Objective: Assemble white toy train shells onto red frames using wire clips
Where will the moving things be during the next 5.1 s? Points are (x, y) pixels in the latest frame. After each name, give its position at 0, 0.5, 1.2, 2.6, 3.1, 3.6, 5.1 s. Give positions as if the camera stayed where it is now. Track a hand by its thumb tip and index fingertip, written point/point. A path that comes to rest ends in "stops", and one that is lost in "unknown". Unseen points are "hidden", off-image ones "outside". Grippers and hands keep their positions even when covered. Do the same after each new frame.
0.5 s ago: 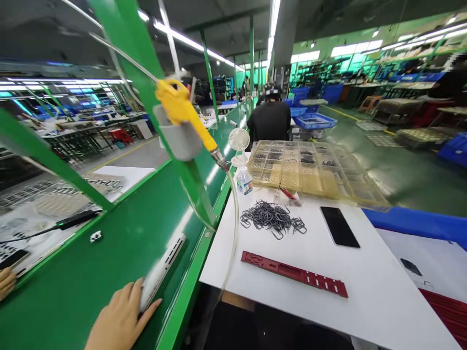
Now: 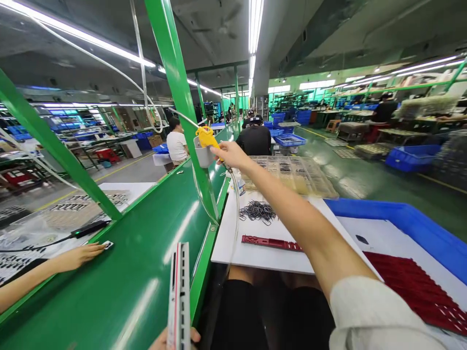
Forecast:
white toy train shell: (188, 293) (214, 348) (227, 336) (228, 333) (218, 325) (220, 315) (268, 336)
yellow air blow gun: (208, 139) (327, 310) outside outside (319, 306) (213, 124) hidden
right hand: (206, 142)/(215, 149) (252, 311)/(258, 298) outside outside (291, 312)/(286, 295) (190, 139)/(199, 132) (278, 316)/(281, 302)

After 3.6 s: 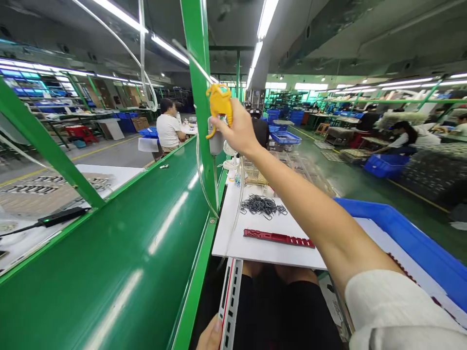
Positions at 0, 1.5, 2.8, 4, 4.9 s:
white toy train shell: (229, 306) (279, 326) (284, 233) (267, 235) (295, 247)
left hand: (223, 306)/(226, 293) outside/(261, 348) (260, 230)/(259, 222) (286, 243)/(283, 234) (283, 252)/(280, 234)
right hand: (206, 114)/(215, 107) (292, 307)/(290, 292) (308, 239)/(302, 230) (296, 248)/(293, 234) (323, 249)/(318, 248)

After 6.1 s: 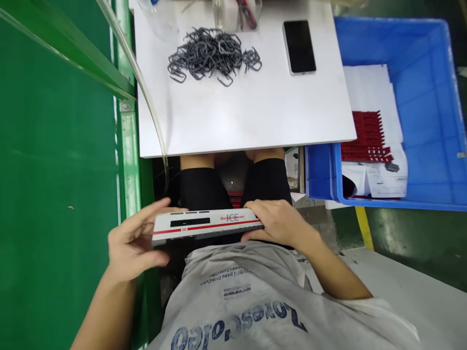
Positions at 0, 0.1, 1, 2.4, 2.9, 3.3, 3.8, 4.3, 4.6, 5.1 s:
red and gray train frame: (212, 238) (201, 226) (201, 216) hidden hidden hidden hidden hidden hidden hidden
white toy train shell: (208, 224) (192, 210) (196, 213) (201, 213) (202, 216) (203, 216) (204, 216) (216, 218) (214, 224) (218, 226)
gray U-shaped wire clip: hidden hidden (232, 65) (204, 186) (206, 189) (206, 189) (206, 188) (226, 200) (226, 210) (231, 213)
left hand: (176, 258)/(175, 202) (161, 296)/(182, 194) (203, 221)/(203, 200) (216, 230)/(217, 220) (216, 235)/(217, 225) (216, 236)/(216, 226) (217, 234)/(218, 225) (222, 235)/(224, 218) (221, 240)/(223, 221) (222, 240)/(225, 222)
right hand: (233, 242)/(241, 214) (213, 251)/(218, 227) (232, 71)/(230, 77) (218, 193)/(196, 182) (219, 201)/(198, 185) (220, 202)/(200, 182) (216, 210)/(194, 185) (233, 213)/(211, 194) (236, 225)/(214, 207) (235, 232)/(224, 214)

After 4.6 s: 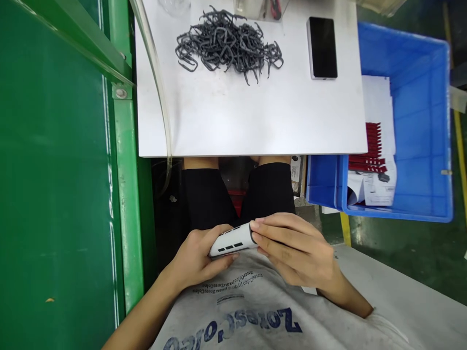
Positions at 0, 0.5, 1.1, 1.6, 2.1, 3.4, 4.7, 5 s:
white toy train shell: (232, 241) (234, 242) (241, 246) (244, 249) (241, 244) (238, 243) (200, 271) (94, 235)
gray U-shaped wire clip: (252, 232) (255, 233) (263, 237) (268, 242) (262, 232) (259, 233) hidden hidden
left hand: (234, 253)/(236, 234) (234, 254)/(237, 234) (242, 262)/(244, 245) (247, 268)/(249, 248) (246, 260)/(248, 241) (240, 258)/(242, 240) (172, 288)/(192, 248) (91, 284)/(141, 237)
right hand: (259, 245)/(248, 235) (259, 254)/(251, 236) (266, 251)/(259, 244) (275, 252)/(264, 247) (269, 242)/(259, 235) (263, 246)/(258, 236) (279, 219)/(269, 209) (226, 214)/(223, 194)

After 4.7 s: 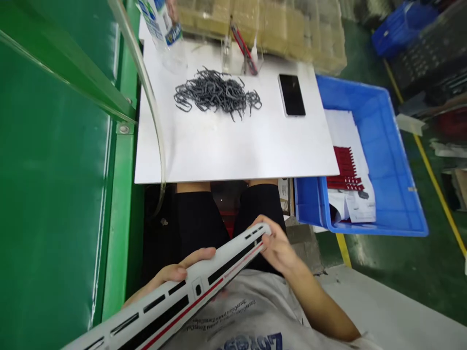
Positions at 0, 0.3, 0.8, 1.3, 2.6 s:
red and gray train frame: hidden (90, 288) (163, 264) hidden hidden
white toy train shell: (186, 299) (85, 264) (150, 257) (179, 241) (213, 262)
gray U-shaped wire clip: hidden hidden (232, 117) (242, 134) (226, 247)
left hand: (156, 320)/(179, 275) (77, 314)/(129, 264) (167, 270)/(172, 263) (185, 252)/(191, 253) (215, 275)/(210, 270)
right hand: (264, 239)/(257, 230) (214, 237)/(212, 217) (235, 123)/(233, 126) (247, 131)/(248, 130) (235, 265)/(216, 249)

